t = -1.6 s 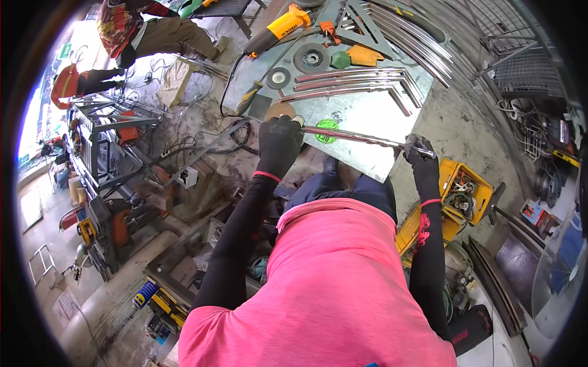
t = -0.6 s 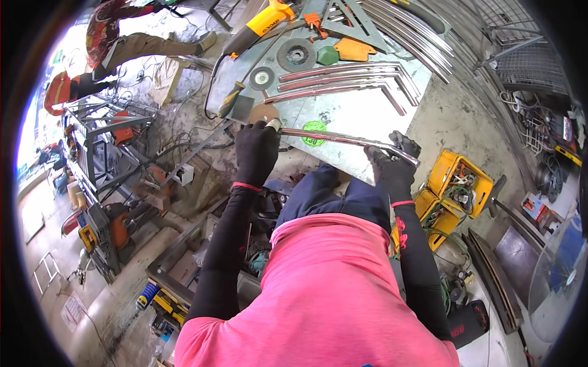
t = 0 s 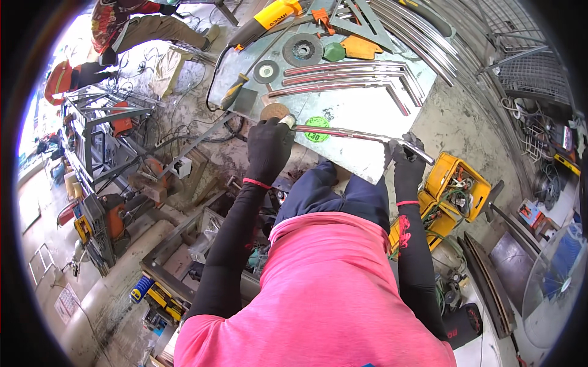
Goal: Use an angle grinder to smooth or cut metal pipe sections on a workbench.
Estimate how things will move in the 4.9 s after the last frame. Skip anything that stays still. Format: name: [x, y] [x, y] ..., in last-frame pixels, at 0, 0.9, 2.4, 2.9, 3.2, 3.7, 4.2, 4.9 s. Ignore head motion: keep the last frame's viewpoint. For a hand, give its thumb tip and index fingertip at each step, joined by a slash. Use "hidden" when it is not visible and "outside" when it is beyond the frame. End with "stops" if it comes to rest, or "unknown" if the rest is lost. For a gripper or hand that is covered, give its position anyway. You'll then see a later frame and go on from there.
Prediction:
bent steel pipe: [354, 134] [364, 136] [372, 138] [386, 142] [393, 145] [392, 144] [368, 139] [369, 138]
left hand: [292, 134]/[290, 122] [342, 141]/[341, 119] [336, 140]/[337, 117] [340, 137]/[341, 120] [338, 138]/[338, 118] [335, 141]/[336, 122] [337, 140]/[339, 123] [358, 149]/[356, 125]
right hand: [395, 145]/[407, 135] [396, 148]/[405, 137] [412, 147]/[411, 141] [428, 151]/[426, 146] [436, 153]/[433, 149] [437, 152]/[433, 147] [401, 148]/[409, 134] [402, 149]/[405, 138]

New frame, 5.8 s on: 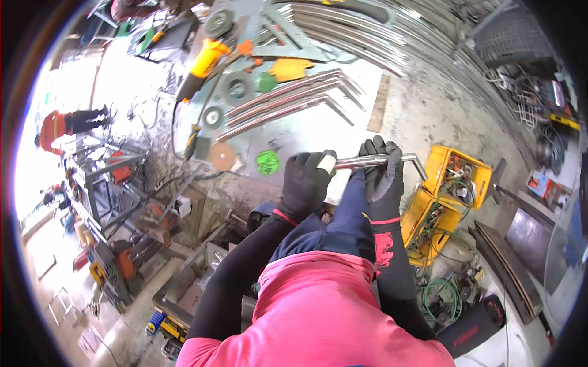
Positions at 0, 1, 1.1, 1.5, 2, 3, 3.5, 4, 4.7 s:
bent steel pipe: [367, 161] [409, 129] [426, 140] [399, 153] [334, 157] [321, 148] stops
bent steel pipe: [289, 110] [289, 110] [289, 110] [289, 110] [296, 110] [323, 116] [374, 118] [390, 23] [346, 27]
left hand: [332, 175]/[333, 155] [307, 162]/[293, 136] [306, 157]/[290, 130] [262, 132]/[261, 119] [269, 124]/[267, 117] [294, 132]/[293, 117] [275, 136]/[273, 118] [270, 144]/[267, 138] [273, 121]/[269, 111]
right hand: [400, 152]/[388, 143] [436, 113]/[429, 115] [462, 127]/[456, 130] [461, 146]/[448, 146] [389, 150]/[376, 151] [371, 123]/[375, 110] [443, 132]/[437, 127] [451, 75]/[437, 64] [385, 59]/[392, 43]

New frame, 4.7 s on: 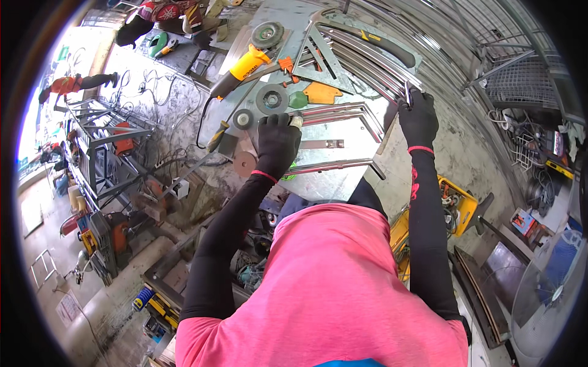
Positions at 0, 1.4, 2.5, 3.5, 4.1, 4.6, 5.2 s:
bent steel pipe: [326, 117] [410, 159] [368, 74] hidden hidden hidden hidden
bent steel pipe: [328, 108] [328, 108] [328, 108] [331, 127] [375, 148] [381, 102] [372, 59]
flat metal strip with bracket: hidden hidden hidden hidden [315, 130] [332, 135] [332, 135]
left hand: [298, 134]/[297, 124] [304, 135]/[306, 128] [300, 137]/[302, 128] [300, 129]/[301, 122] [298, 130]/[302, 121] [338, 92]/[342, 87] [347, 58]/[343, 58]
right hand: [403, 99]/[413, 87] [455, 191]/[455, 187] [384, 116]/[398, 100] [369, 158]/[380, 151] [420, 185]/[420, 179] [395, 164]/[398, 157] [401, 106]/[413, 97]

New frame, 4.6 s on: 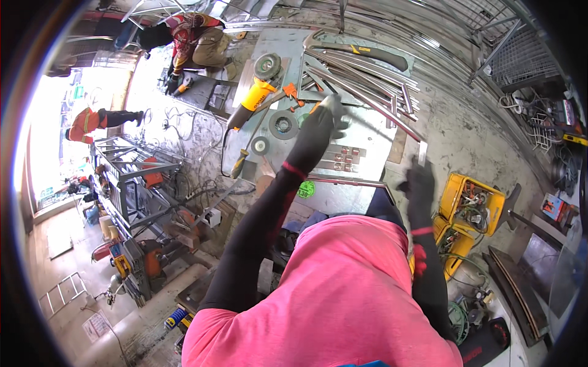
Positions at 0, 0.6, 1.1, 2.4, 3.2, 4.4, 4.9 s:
bent steel pipe: [349, 182] [349, 182] [349, 182] [402, 160] hidden hidden hidden
bent steel pipe: [381, 110] [364, 72] hidden hidden hidden hidden hidden
flat metal strip with bracket: [334, 165] [334, 165] [334, 165] hidden [311, 158] hidden [332, 202]
flat metal strip with bracket: [335, 157] [335, 157] [335, 157] hidden [314, 148] hidden [328, 196]
flat metal strip with bracket: [340, 150] [340, 150] [340, 150] hidden [319, 141] hidden [330, 186]
left hand: [335, 108]/[340, 103] [344, 75]/[341, 75] [305, 137]/[303, 122] [345, 173]/[345, 144] [359, 178]/[358, 155] [324, 194]/[333, 185] [328, 206]/[321, 193]
right hand: [408, 168]/[410, 161] [402, 110]/[412, 99] [406, 152]/[409, 146] [423, 178]/[417, 180] [400, 155]/[407, 145] [329, 199]/[343, 186] [342, 197]/[335, 168]

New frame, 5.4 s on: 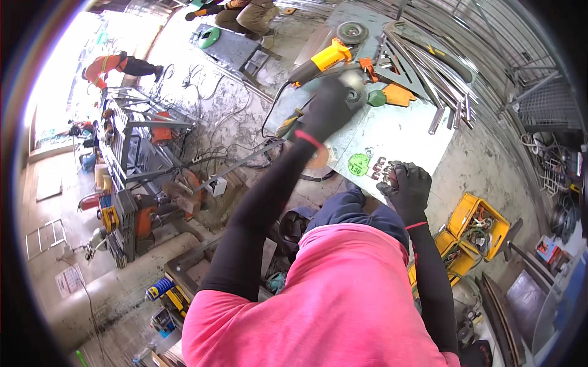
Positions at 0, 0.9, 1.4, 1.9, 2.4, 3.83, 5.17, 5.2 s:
flat metal strip with bracket: [385, 169] [380, 169] [389, 170] [397, 171] [397, 171] hidden hidden hidden
flat metal strip with bracket: [387, 162] [381, 160] [391, 163] [401, 165] [401, 165] hidden hidden hidden
yellow angle grinder: [327, 58] [326, 54] [252, 158] [317, 195] [334, 191] [357, 193] stops
green-backed flap disc: [351, 33] [351, 33] [240, 115] [315, 152] [365, 154] [388, 161] [385, 157] [382, 157]
left hand: [359, 109]/[350, 88] [321, 72]/[308, 61] [255, 179]/[258, 178] [322, 217]/[319, 205] [339, 159]/[353, 120] [384, 150]/[391, 112] [378, 152]/[387, 125] [375, 152]/[383, 127]
right hand: [383, 186]/[399, 166] [377, 182]/[385, 157] [343, 189]/[365, 148] [326, 153]/[327, 154] [360, 149]/[353, 151] [400, 163]/[385, 146] [398, 166]/[382, 150] [398, 166]/[382, 150]

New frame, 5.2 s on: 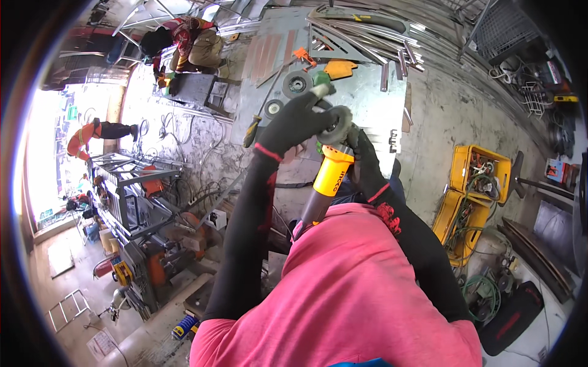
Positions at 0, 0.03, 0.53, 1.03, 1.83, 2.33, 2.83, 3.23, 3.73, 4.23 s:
yellow angle grinder: [331, 174] [330, 175] [347, 172] [362, 167] [348, 166] [341, 173] stops
green-backed flap disc: [334, 124] [332, 126] [269, 112] [308, 112] [308, 112] [308, 112] hidden hidden hidden hidden
brown cutting disc: [283, 154] [283, 154] [283, 154] [283, 154] [286, 134] [361, 130] stops
small metal lock nut: hidden hidden hidden hidden hidden hidden hidden [341, 114] [355, 129] [357, 129]
left hand: [327, 123]/[329, 97] [325, 125]/[327, 100] [269, 102]/[283, 90] [277, 98]/[275, 94] [278, 147]/[281, 155] [341, 127]/[334, 131] [325, 115]/[327, 114] [329, 119]/[333, 118] [349, 127]/[343, 117] [357, 138]/[350, 114]
right hand: [357, 130]/[338, 123] [357, 130]/[338, 123] [380, 132]/[359, 130] [395, 132]/[378, 126] [379, 126]/[355, 120] [377, 131]/[354, 122] [376, 132]/[348, 124] [376, 130]/[345, 123] [373, 134]/[350, 124] [373, 136]/[354, 125]

